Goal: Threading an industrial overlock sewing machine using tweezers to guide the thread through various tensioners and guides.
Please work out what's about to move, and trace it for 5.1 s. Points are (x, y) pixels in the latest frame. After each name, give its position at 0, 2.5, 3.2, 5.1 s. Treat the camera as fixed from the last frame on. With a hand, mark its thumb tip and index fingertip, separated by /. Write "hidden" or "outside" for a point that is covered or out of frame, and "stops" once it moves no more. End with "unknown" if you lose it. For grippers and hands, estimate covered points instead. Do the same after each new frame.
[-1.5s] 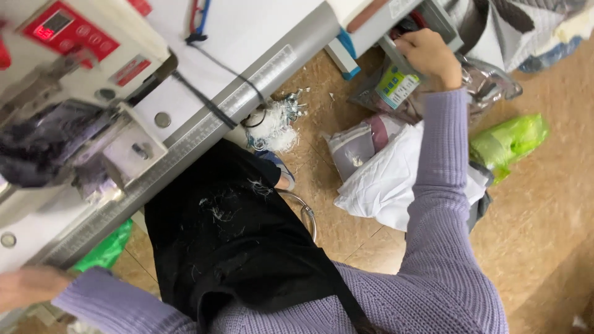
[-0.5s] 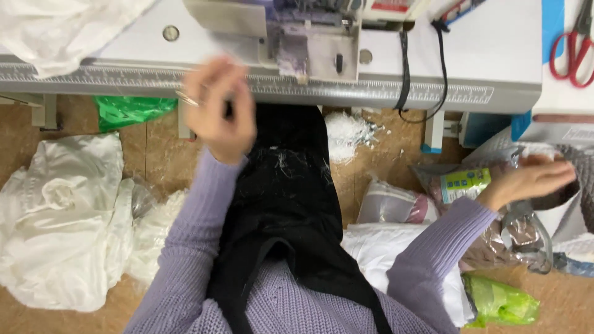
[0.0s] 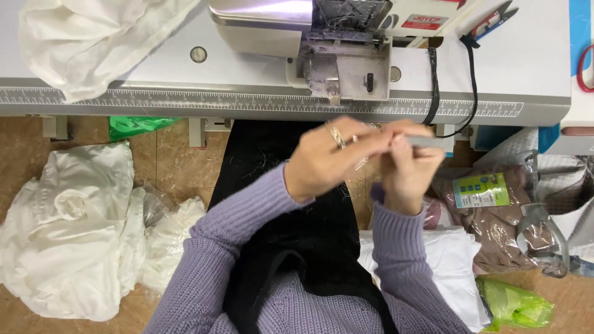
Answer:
metal tweezers: (420, 142) hidden (382, 146) hidden
white sewing thread: hidden hidden (376, 102) (404, 86)
right hand: (403, 131)/(395, 133) (554, 14)/(527, 37) (357, 131)/(357, 126) (546, 47)/(534, 63)

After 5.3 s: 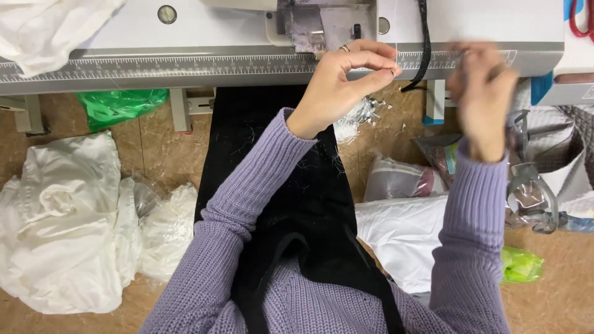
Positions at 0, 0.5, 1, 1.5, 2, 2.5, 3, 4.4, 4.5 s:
metal tweezers: hidden (426, 150) (428, 150) (430, 151) (420, 122) (409, 90) (380, 100) (437, 85) (438, 84)
red and blue thread snips on a black cord: (462, 72) (402, 95) (478, 59) (402, 95) (482, 41) outside stops
white sewing thread: (396, 42) (397, 39) (395, 46) (393, 33) (386, 47) (380, 51) (362, 69) (366, 22) (365, 22)
left hand: (394, 76)/(401, 71) (395, 77)/(403, 73) (393, 74)/(399, 73) (394, 73)/(401, 71) (384, 72)/(391, 70) (355, 112)/(361, 108) (358, 105)/(358, 97) (386, 88)/(380, 60) (382, 83)/(382, 69)
right hand: (481, 47)/(449, 50) (386, 94)/(420, 111) (449, 51)/(474, 66) (390, 95)/(397, 93) (453, 27)/(473, 60) (360, 85)/(368, 84) (345, 78)/(345, 76) (376, 80)/(391, 76) (373, 80)/(391, 76)

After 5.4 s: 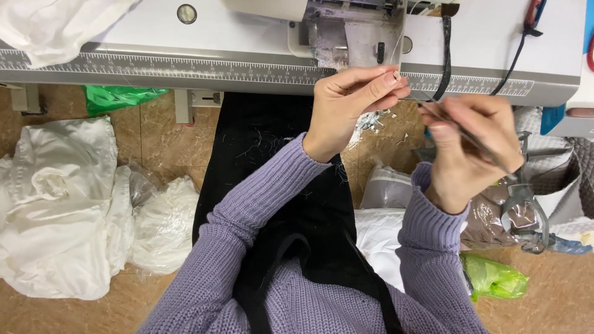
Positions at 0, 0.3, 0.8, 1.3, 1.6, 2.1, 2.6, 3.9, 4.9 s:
metal tweezers: (469, 137) (437, 127) (422, 119) (433, 52) (425, 32) (422, 39) (422, 42) (429, 40) outside
white sewing thread: (398, 48) (395, 49) (391, 44) (401, 5) outside outside outside outside outside
left hand: (392, 84)/(397, 67) (390, 86)/(395, 70) (385, 81)/(391, 66) (265, 77)/(266, 66) (211, 37)/(206, 48) (199, 43)/(208, 51) (200, 45)/(209, 51) (201, 47)/(210, 54) (200, 48)/(212, 55)
right hand: (432, 119)/(450, 104) (406, 105)/(420, 102) (402, 98)/(413, 101) (434, 1)/(430, 3) outside outside outside outside outside

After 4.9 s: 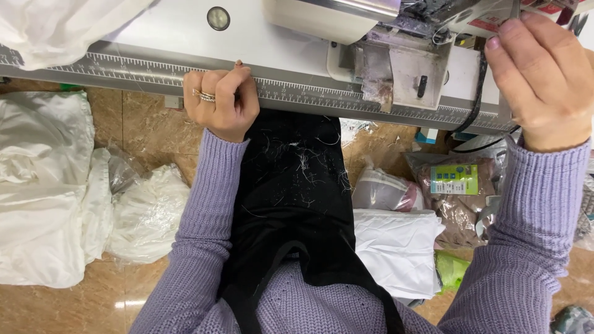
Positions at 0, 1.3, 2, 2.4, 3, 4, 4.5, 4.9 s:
metal tweezers: (515, 14) (525, 90) (480, 145) (494, 157) (491, 158) (530, 128) (541, 123) (546, 144)
white sewing thread: (449, 25) (452, 24) (457, 81) (454, 70) (460, 76) (464, 82) (465, 76) (482, 70)
left hand: (233, 61)/(246, 70) (236, 62)/(248, 69) (437, 121)/(443, 108) (447, 122)/(449, 110) (453, 123)/(453, 114) (455, 132)/(458, 124) (471, 123)/(473, 119) (463, 108)/(475, 97)
right hand: (497, 33)/(497, 39) (506, 46)/(505, 38) (480, 135)/(481, 142) (443, 120)/(459, 109) (459, 122)/(465, 110) (477, 115)/(479, 105) (462, 117)/(486, 117) outside/(566, 118)

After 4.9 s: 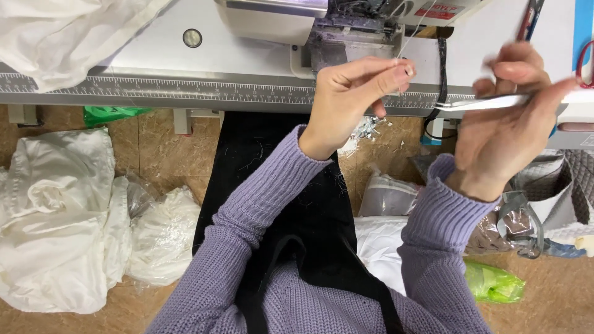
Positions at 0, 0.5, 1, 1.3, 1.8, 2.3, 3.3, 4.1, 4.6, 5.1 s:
metal tweezers: (487, 103) (449, 122) (450, 114) (474, 53) (486, 19) (485, 20) (453, 22) stops
white sewing thread: (406, 42) (399, 54) (396, 94) (395, 35) (393, 18) (391, 16) (376, 8) (375, 8) stops
left hand: (399, 79)/(406, 67) (404, 104)/(413, 95) (411, 99)/(414, 63) (296, 47)/(286, 32) (232, 35)/(230, 26) (235, 36)/(233, 29) (239, 37)/(236, 32) stops
right hand: (567, 87)/(501, 76) (456, 118)/(446, 113) (457, 107)/(454, 96) (467, 34)/(473, 12) (482, 2)/outside (474, 0)/outside (448, 5)/outside (446, 5)/outside stops

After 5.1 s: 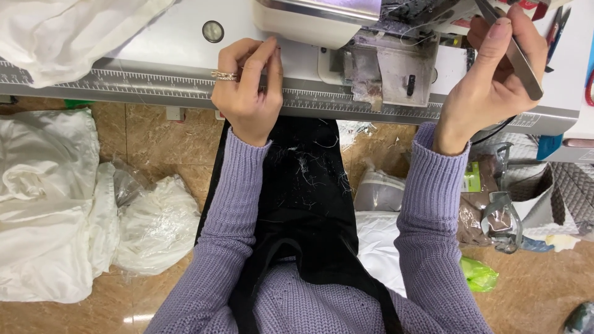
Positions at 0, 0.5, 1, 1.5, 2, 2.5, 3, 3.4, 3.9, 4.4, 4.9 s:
metal tweezers: (512, 51) (512, 49) (510, 47) (501, 150) (438, 178) (378, 171) (394, 201) (392, 178) (437, 183) (456, 174) (498, 166)
white sewing thread: (420, 27) (419, 27) (417, 26) (436, 86) (404, 119) (395, 111) (373, 137) (367, 147) (408, 132) (413, 128) (423, 124)
left hand: (271, 44)/(272, 39) (272, 44)/(272, 40) (272, 44)/(272, 41) (292, 82)/(297, 72) (380, 153)/(394, 148) (312, 148)/(321, 137) (347, 172)/(353, 166) (350, 157)/(355, 157) (410, 160)/(394, 151) (414, 163)/(396, 157) (434, 157)/(436, 152)
right hand: (505, 30)/(512, 17) (502, 30)/(506, 16) (505, 32)/(510, 14) (490, 124)/(473, 121) (434, 165)/(415, 163) (354, 156)/(350, 152) (379, 169)/(377, 162) (364, 153)/(369, 153) (393, 168)/(422, 139) (410, 154)/(418, 149) (428, 146)/(453, 150)

